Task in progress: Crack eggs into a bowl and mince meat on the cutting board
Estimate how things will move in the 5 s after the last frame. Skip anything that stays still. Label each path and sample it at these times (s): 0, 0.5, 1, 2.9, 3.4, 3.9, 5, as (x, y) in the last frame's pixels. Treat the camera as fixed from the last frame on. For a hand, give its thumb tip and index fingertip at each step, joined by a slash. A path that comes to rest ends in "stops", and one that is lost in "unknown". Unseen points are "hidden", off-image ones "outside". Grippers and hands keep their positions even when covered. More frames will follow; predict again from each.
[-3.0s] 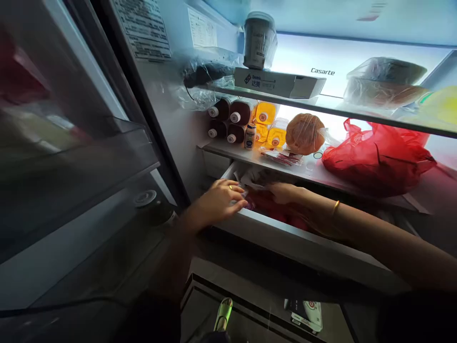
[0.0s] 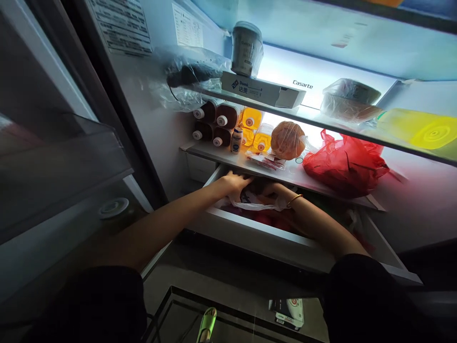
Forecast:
white fridge drawer: (286, 244) (286, 244) (279, 248) (277, 203) (277, 203) (277, 203) hidden
brown egg: hidden hidden (290, 170) hidden hidden hidden (321, 301)
black fridge door with sauce jars: (57, 181) (57, 181) (57, 181) (57, 181) (13, 159) outside (208, 132)
left hand: (240, 204)/(255, 178) (241, 199)/(254, 180) (260, 237)/(254, 200) unknown

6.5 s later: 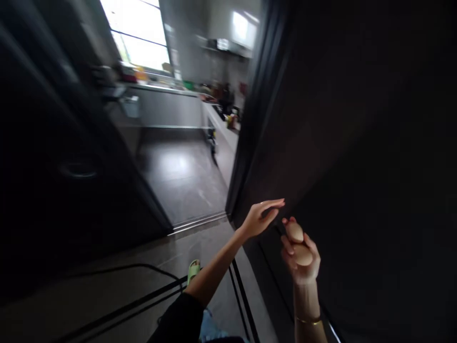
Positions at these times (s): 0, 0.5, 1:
brown egg: (294, 232) (191, 150) hidden
brown egg: (302, 254) (195, 156) hidden
left hand: (279, 213)/(286, 203) (189, 150)/(188, 138) (190, 113)/(190, 112)
right hand: (303, 237)/(296, 222) (193, 147)/(190, 148) unknown

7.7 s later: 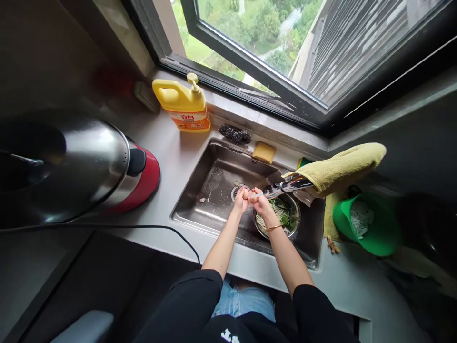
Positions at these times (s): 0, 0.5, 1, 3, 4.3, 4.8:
brown egg: (245, 195) (250, 195) (237, 196) outside outside outside
brown egg: (253, 197) (258, 202) hidden outside hidden hidden
left hand: (246, 187)/(246, 187) (250, 186)/(253, 189) (243, 198)/(240, 192) outside outside outside
right hand: (253, 188)/(254, 189) (255, 195)/(258, 196) (302, 193)/(303, 195) outside outside outside

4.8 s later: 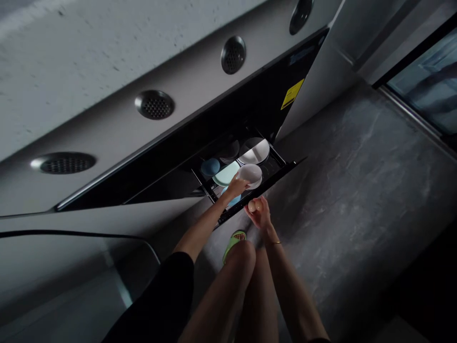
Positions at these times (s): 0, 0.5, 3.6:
small white bowl: (250, 176) (238, 187) hidden
left hand: (249, 186)/(250, 187) (240, 216)/(242, 209) unknown
right hand: (261, 198)/(256, 201) (258, 187)/(244, 189) unknown

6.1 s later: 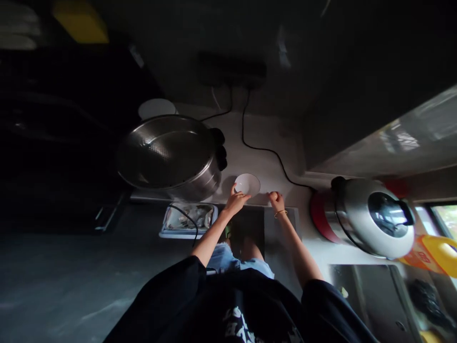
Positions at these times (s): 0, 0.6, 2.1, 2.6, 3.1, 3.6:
brown egg: (273, 196) (255, 190) (258, 184) stops
brown egg: hidden hidden (237, 206) (194, 219) (247, 202) (249, 206)
small white bowl: (247, 186) (238, 181) (204, 214) (171, 234) (221, 200) (230, 188)
left hand: (246, 197)/(252, 197) (237, 194)/(243, 192) (208, 227)/(211, 228) (156, 252)/(168, 238) (225, 214)/(228, 216) (230, 201)/(233, 200)
right hand: (268, 193)/(270, 194) (250, 192)/(252, 186) (233, 211)/(234, 202) (190, 223)/(187, 215) (245, 200)/(247, 197) (245, 206)/(251, 202)

